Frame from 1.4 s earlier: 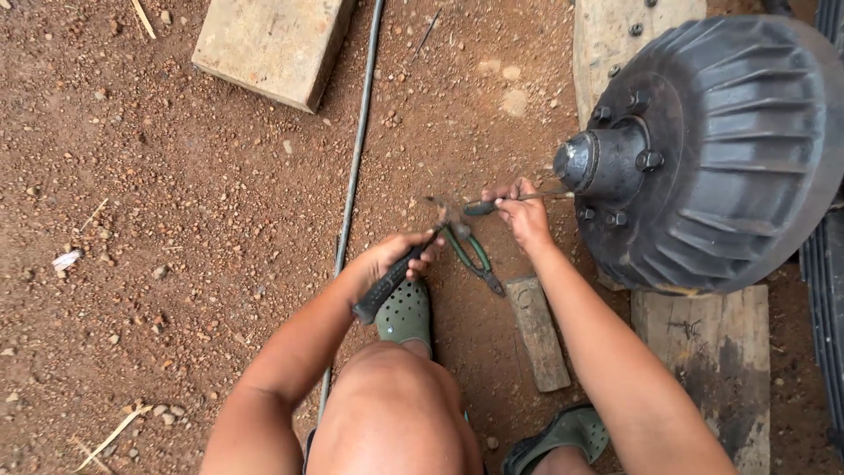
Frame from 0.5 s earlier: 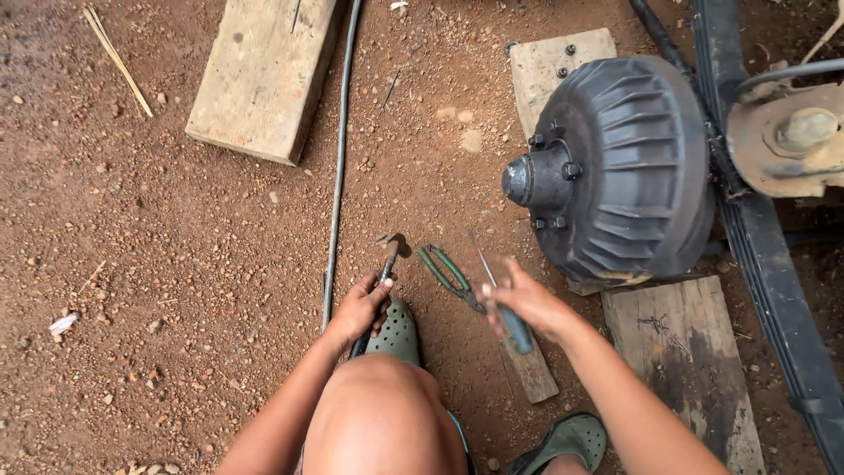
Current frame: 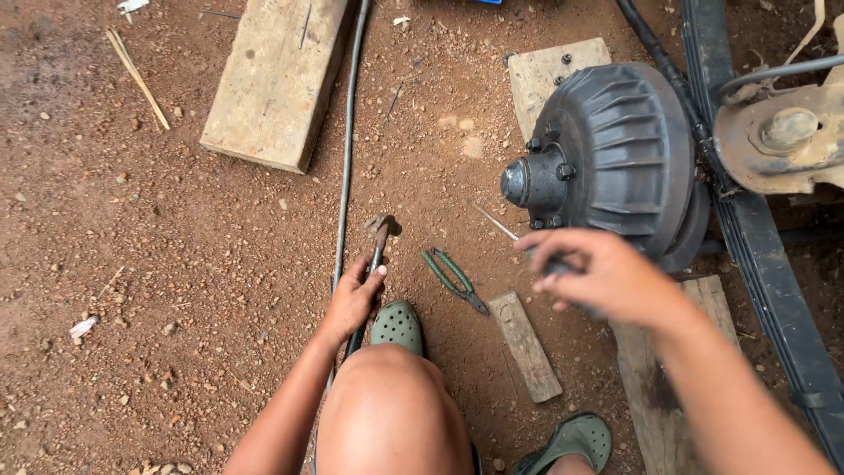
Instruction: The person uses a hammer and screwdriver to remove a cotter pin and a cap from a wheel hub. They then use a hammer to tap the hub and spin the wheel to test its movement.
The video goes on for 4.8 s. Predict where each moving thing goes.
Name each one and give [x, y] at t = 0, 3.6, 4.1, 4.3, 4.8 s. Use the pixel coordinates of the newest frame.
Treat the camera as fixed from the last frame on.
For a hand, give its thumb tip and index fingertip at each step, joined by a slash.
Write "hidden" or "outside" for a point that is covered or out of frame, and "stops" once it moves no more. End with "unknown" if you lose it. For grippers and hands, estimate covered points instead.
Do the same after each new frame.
claw hammer with black grip: [371, 277] [405, 58] [465, 52] [464, 87] [469, 100]
green-handled screwdriver: [538, 255] [586, 55] [567, 73] [569, 79] [564, 93]
left hand: [386, 270]/[386, 265] outside [568, 12]/[499, 30] [566, 53]/[502, 55] [549, 79]/[492, 79]
right hand: [546, 287]/[543, 279] [556, 35]/[570, 29] [537, 74]/[547, 68] [539, 78]/[538, 61] [532, 83]/[531, 72]

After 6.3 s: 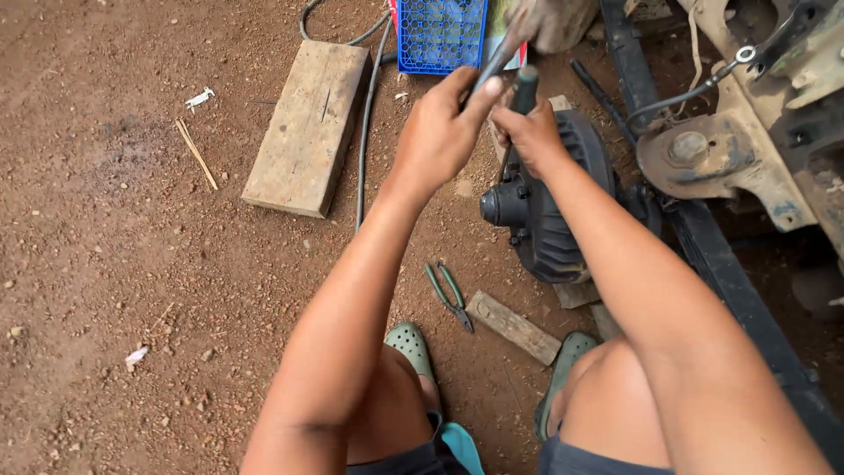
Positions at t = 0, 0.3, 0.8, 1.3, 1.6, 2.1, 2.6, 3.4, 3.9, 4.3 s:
claw hammer with black grip: [472, 92] [457, 115] [463, 131] [465, 126] [458, 132] [469, 134] [485, 165] [495, 177] [501, 172] [516, 177]
green-handled screwdriver: [517, 116] [508, 116] [517, 125] [517, 121] [514, 125] [537, 141] [551, 159] hidden hidden hidden
left hand: [500, 83]/[488, 77] [479, 105]/[458, 116] [501, 111]/[483, 109] [493, 114]/[477, 112] [490, 114]/[475, 113] [508, 115]/[489, 111] [536, 156]/[500, 154] [546, 169]/[502, 170] [559, 173]/[514, 169] [573, 175]/[530, 168]
right hand: [492, 109]/[503, 112] [479, 107]/[495, 112] [490, 119]/[498, 121] [490, 119]/[506, 115] [490, 123]/[509, 106] [509, 140]/[522, 134] [523, 163]/[524, 148] [529, 170]/[534, 160] [545, 167]/[550, 158] [545, 171]/[556, 159]

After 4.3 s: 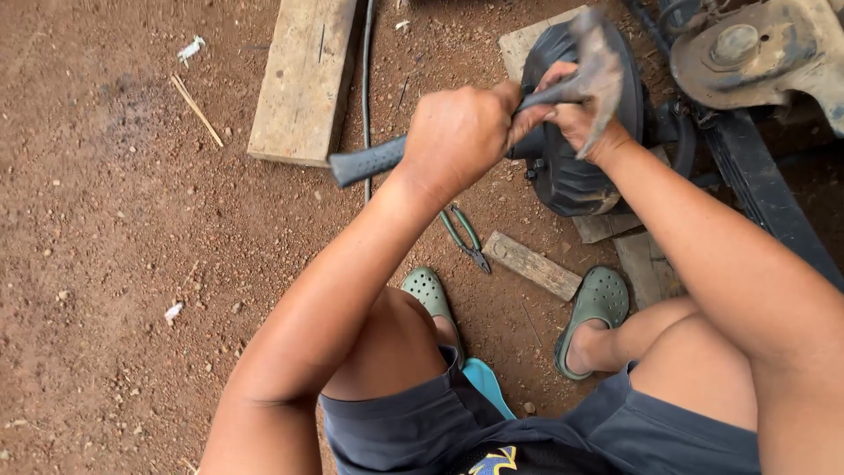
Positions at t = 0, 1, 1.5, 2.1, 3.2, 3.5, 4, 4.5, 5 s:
claw hammer with black grip: [485, 123] [495, 111] [486, 123] [495, 138] [527, 180] [565, 182] [658, 195] [617, 193] [631, 197]
green-handled screwdriver: hidden hidden hidden hidden [559, 171] [570, 172] [586, 182] [596, 189] [604, 196]
left hand: [547, 112]/[501, 110] [541, 111]/[488, 112] [543, 139]/[495, 123] [544, 162]/[501, 135] [556, 192]/[517, 160] [561, 192]/[526, 162] [594, 211]/[562, 184] [598, 222]/[565, 192] [630, 198]/[589, 168]
right hand: [530, 112]/[541, 96] [523, 115]/[529, 105] [526, 142]/[525, 119] [541, 132]/[555, 115] [550, 168]/[574, 164] [563, 173]/[578, 168] [605, 181]/[577, 171] [566, 185]/[576, 177] [580, 180]/[587, 173]

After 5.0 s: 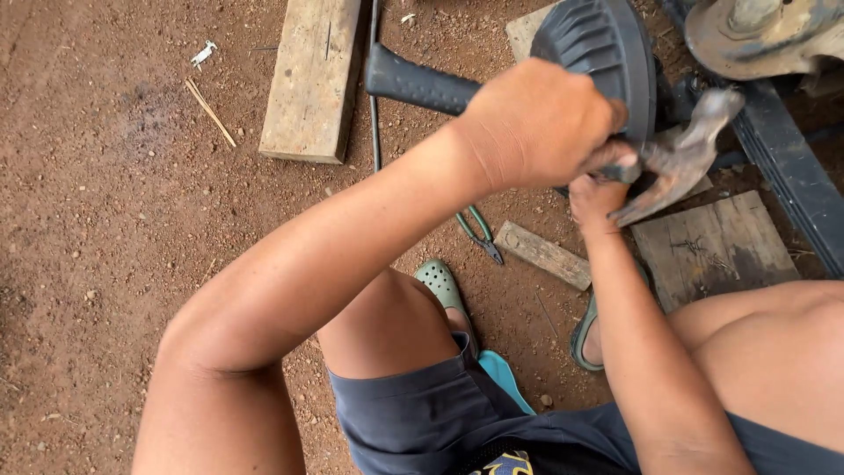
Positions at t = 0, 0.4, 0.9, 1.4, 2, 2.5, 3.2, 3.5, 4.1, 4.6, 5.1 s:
claw hammer with black grip: [541, 121] [522, 106] [507, 94] [488, 96] [424, 247] stops
green-handled screwdriver: [609, 166] [611, 114] [600, 123] [587, 111] [560, 159] [560, 155] [573, 149] [576, 150] [577, 152] [558, 93] [548, 83]
left hand: [626, 162]/[582, 133] [609, 140]/[564, 113] [601, 128]/[551, 101] [563, 98]/[518, 88] [439, 250]/[441, 246] [469, 215]/[460, 197] [508, 113]/[499, 87] [508, 113]/[497, 92] [506, 114]/[496, 91] [514, 135]/[504, 79] [514, 130]/[504, 81]
right hand: [583, 151]/[590, 143] [559, 115]/[580, 94] [558, 120]/[587, 98] [565, 109]/[586, 86] [536, 160]/[548, 148] [537, 157]/[551, 144] [551, 148]/[567, 135] [554, 148]/[572, 133] [552, 149]/[572, 137] [522, 103]/[564, 72] [539, 92]/[576, 68]

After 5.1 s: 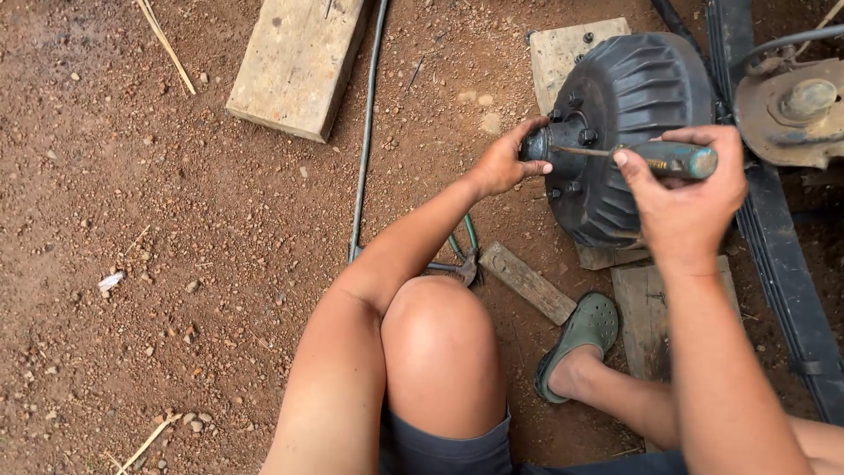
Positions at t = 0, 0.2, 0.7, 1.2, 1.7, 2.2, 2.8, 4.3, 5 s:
green-handled screwdriver: [636, 157] [638, 159] [637, 166] [636, 185] [582, 246] [551, 248] [539, 250] [534, 245] [554, 239]
right hand: [623, 163]/[673, 151] [624, 164]/[673, 148] [636, 172]/[679, 155] [644, 217]/[677, 200] [579, 277]/[604, 270] [542, 279]/[558, 272] [525, 275]/[543, 268] [519, 267]/[530, 265] [542, 264]/[550, 265]

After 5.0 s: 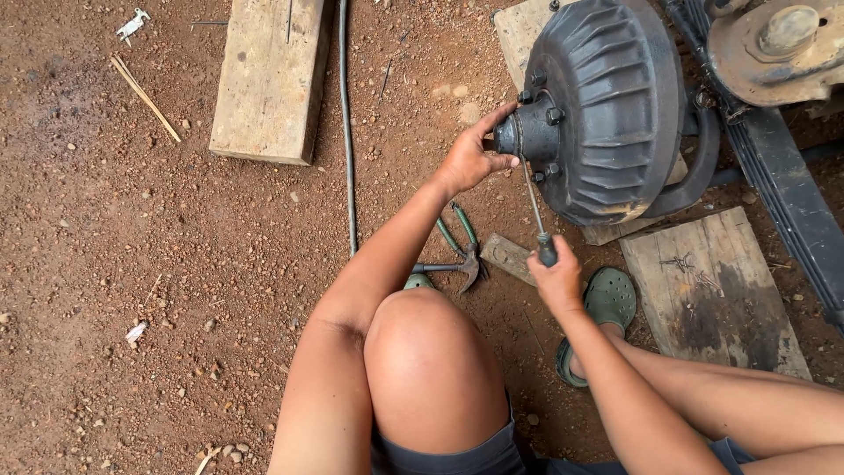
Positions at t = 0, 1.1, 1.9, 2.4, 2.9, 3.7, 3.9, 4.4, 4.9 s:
green-handled screwdriver: [541, 227] [544, 211] [566, 52] [558, 63] [578, 64] [650, 137] [636, 205] [561, 282] [547, 305]
dark metal hub cap: [505, 136] [507, 138] [509, 141] [506, 142] [508, 140] [502, 143] [501, 142] [499, 158] [488, 184]
left hand: [519, 168]/[518, 102] [520, 165]/[511, 106] [522, 169]/[508, 108] [522, 171]/[508, 109] [522, 171]/[509, 108] [516, 169]/[506, 108] [512, 166]/[503, 110] [493, 177]/[492, 141] [473, 200]/[477, 176]
right hand: [532, 254]/[541, 254] [545, 246]/[577, 229] [575, 57]/outside [568, 72]/[583, 14] [586, 72]/[609, 28] [684, 146]/[709, 123] [680, 220]/[687, 206] [601, 301]/[597, 299] [581, 317]/[579, 317]

